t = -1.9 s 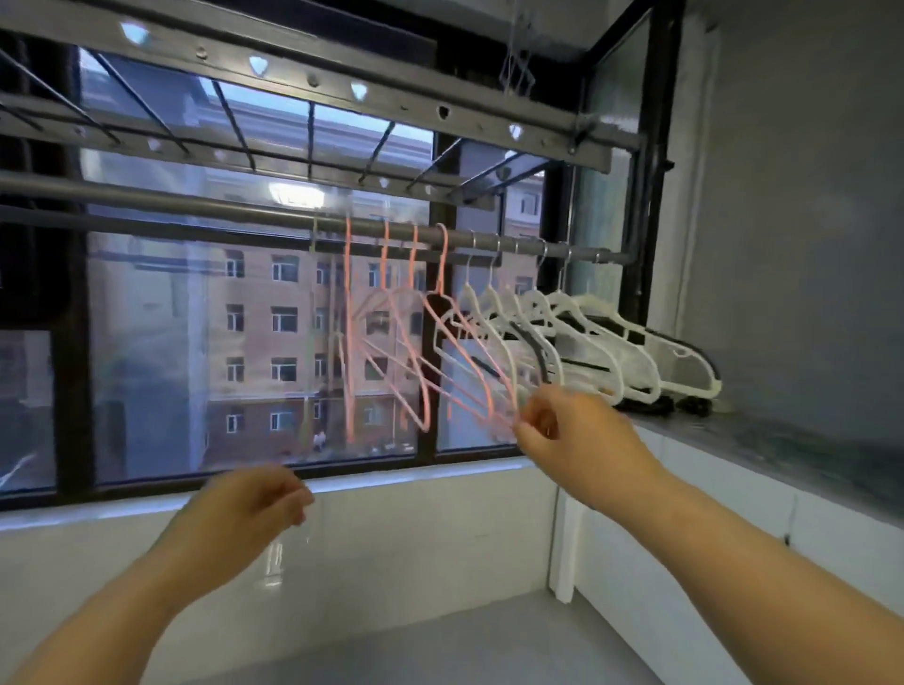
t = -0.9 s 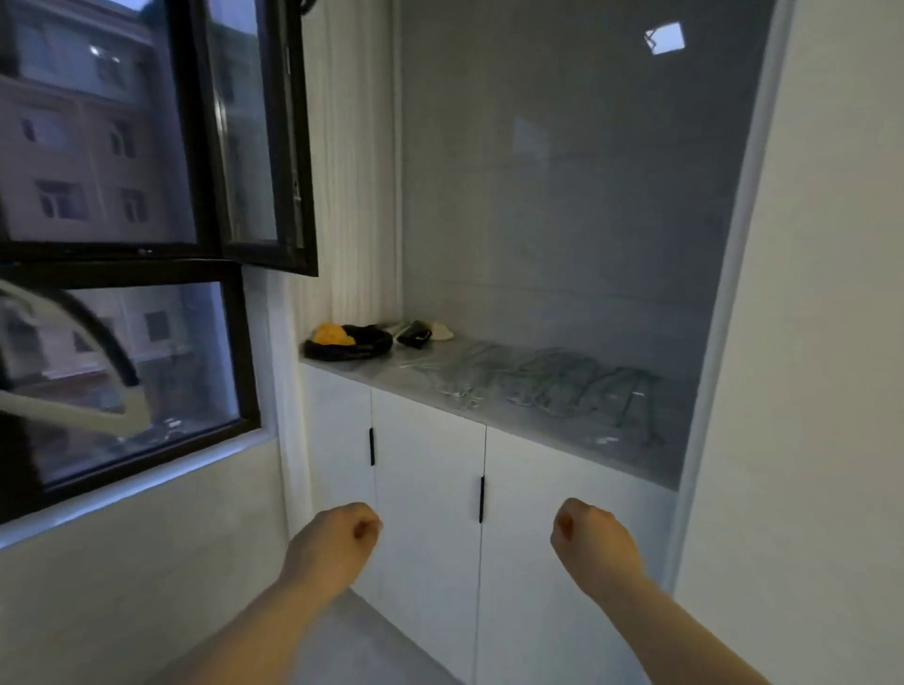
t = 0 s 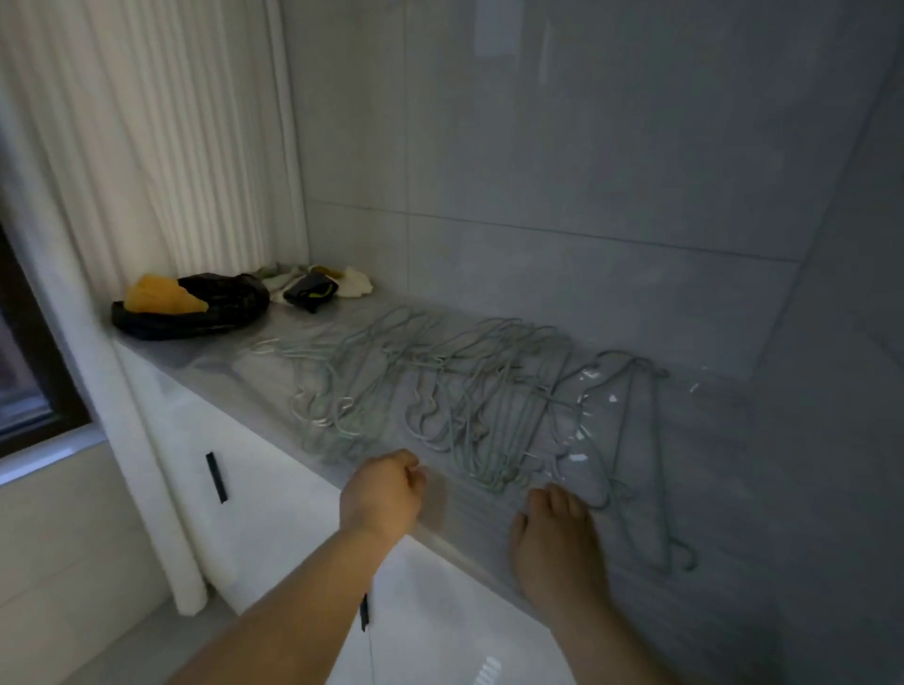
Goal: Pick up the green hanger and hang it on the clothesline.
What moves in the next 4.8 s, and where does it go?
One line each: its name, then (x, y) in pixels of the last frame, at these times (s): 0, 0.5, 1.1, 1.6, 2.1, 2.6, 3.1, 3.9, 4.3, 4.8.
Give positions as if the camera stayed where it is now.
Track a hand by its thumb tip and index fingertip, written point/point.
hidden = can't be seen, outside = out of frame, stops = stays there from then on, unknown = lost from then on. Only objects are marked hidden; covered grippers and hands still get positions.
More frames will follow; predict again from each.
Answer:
green hanger: (487, 403) (496, 393) (489, 368) (487, 374) (472, 392) (458, 390) (362, 395) hidden hidden hidden
left hand: (414, 462)/(417, 461) (454, 444)/(453, 459) (411, 413)/(432, 420) (395, 417)/(415, 429) (390, 413)/(393, 417) (363, 427)/(380, 435) (207, 469)/(241, 479) unknown
right hand: (508, 565)/(523, 539) (512, 568)/(531, 543) (514, 568)/(530, 542) (513, 577)/(527, 550) (513, 501)/(528, 479) (494, 479)/(488, 467) (476, 532)/(490, 497) unknown

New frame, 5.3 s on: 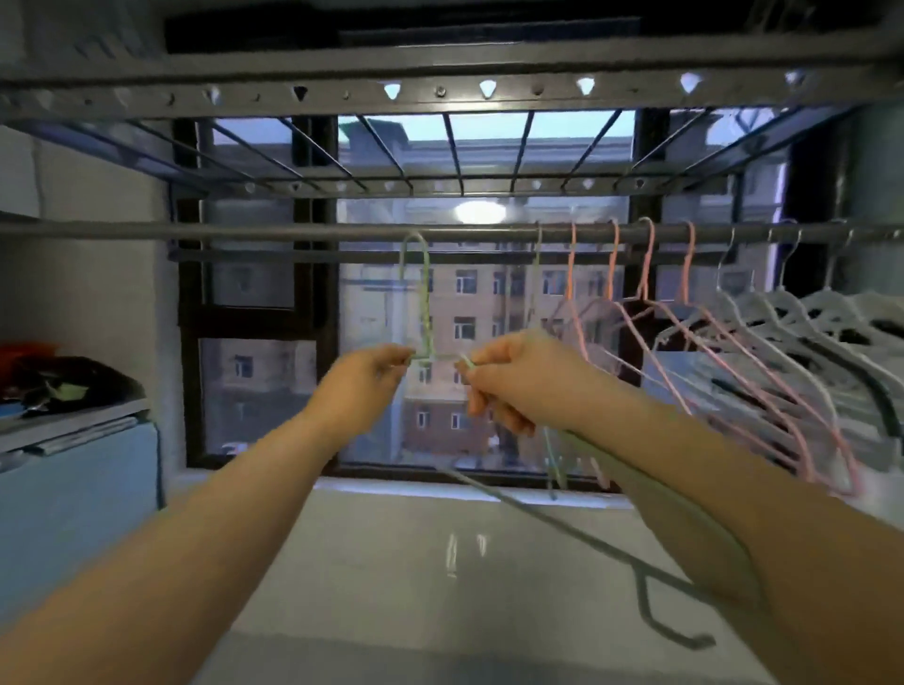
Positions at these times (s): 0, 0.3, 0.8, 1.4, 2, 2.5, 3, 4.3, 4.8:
green hanger: (544, 473) (529, 402) (525, 370) (508, 386) (520, 393) (500, 384) stops
left hand: (401, 362)/(410, 346) (397, 291)/(409, 260) (378, 252)/(380, 208) (384, 250)/(386, 210) (392, 258)/(386, 213) (393, 338)/(400, 324) (654, 576)/(670, 593) outside outside
right hand: (464, 372)/(463, 403) (482, 311)/(469, 324) (494, 290)/(489, 300) (487, 315)/(477, 323) (495, 319)/(495, 330) (518, 315)/(521, 335) (824, 497)/(813, 510) outside outside

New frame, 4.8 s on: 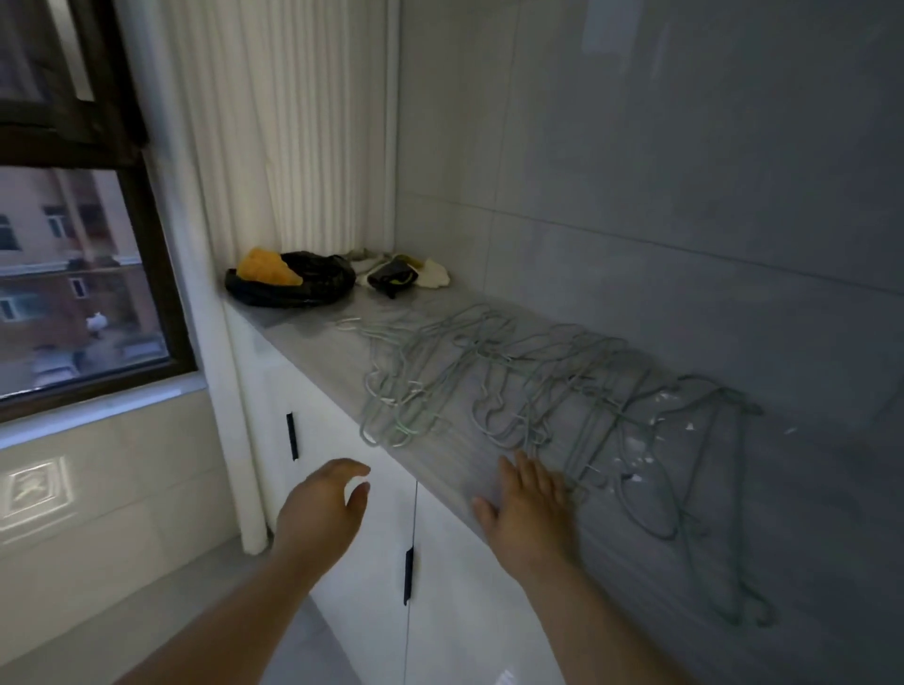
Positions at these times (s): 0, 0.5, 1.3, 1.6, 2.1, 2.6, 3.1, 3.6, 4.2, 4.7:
green hanger: (427, 367) (430, 358) (430, 351) (397, 339) (311, 374) outside hidden hidden hidden hidden
left hand: (361, 478)/(365, 462) (411, 408)/(389, 412) (355, 373)/(367, 377) (311, 354)/(323, 368) (187, 422)/(208, 440) unknown
right hand: (475, 485)/(499, 441) (470, 485)/(495, 444) (472, 486)/(495, 455) (470, 485)/(500, 447) (473, 555)/(492, 491) outside/(62, 448) unknown

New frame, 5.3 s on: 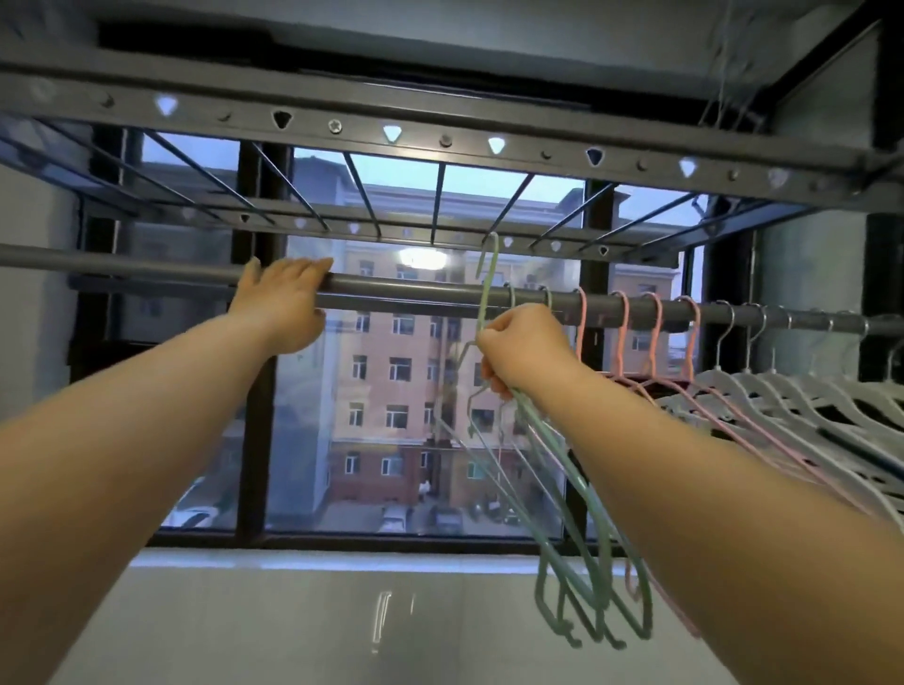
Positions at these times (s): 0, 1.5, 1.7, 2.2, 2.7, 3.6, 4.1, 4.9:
green hanger: (530, 466) (464, 479) stops
left hand: (320, 304)/(326, 247) (320, 349)/(323, 294) (345, 362)/(351, 323) outside outside outside outside outside
right hand: (483, 338)/(472, 355) (495, 371)/(497, 370) (550, 383)/(543, 381) outside outside outside outside outside

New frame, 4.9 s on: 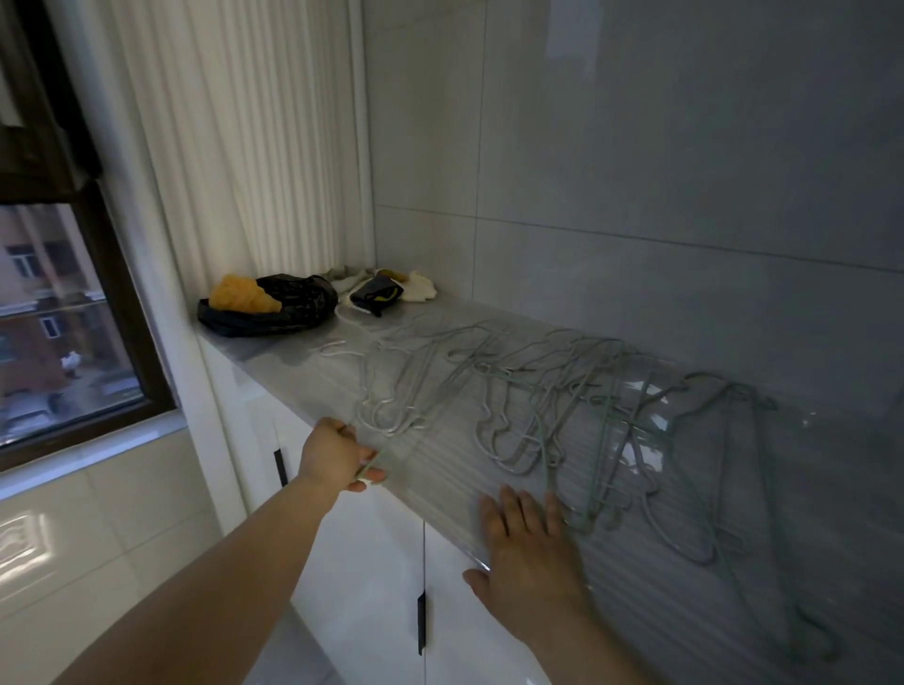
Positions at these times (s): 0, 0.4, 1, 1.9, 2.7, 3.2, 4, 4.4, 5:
green hanger: (403, 381) (366, 365) (119, 482) hidden hidden hidden hidden hidden hidden
left hand: (349, 436)/(356, 436) (293, 409)/(298, 415) outside unknown
right hand: (461, 555)/(481, 480) (459, 556)/(481, 480) (232, 455)/(277, 408) unknown

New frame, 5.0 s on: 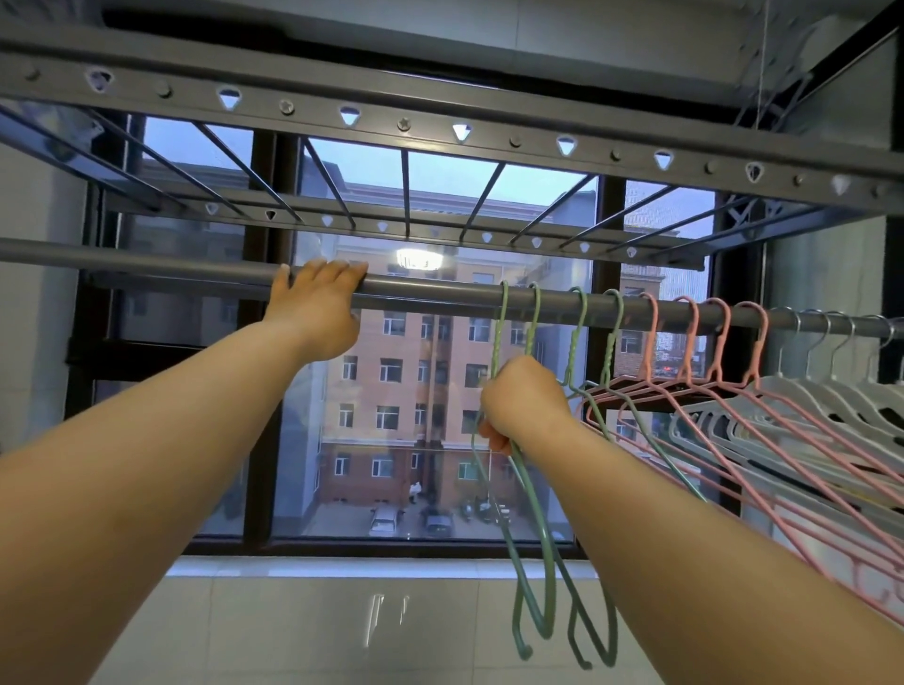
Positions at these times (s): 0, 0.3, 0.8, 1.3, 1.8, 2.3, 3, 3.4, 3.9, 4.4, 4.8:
green hanger: (511, 501) (513, 506) (520, 508) (490, 474) (490, 474) hidden hidden hidden hidden hidden hidden
left hand: (350, 310)/(363, 251) (350, 310)/(364, 248) (357, 311)/(360, 248) (428, 302)/(427, 263) outside outside outside outside outside outside outside
right hand: (499, 397)/(492, 411) (493, 404)/(495, 410) (492, 402)/(489, 411) (553, 373)/(540, 377) outside unknown

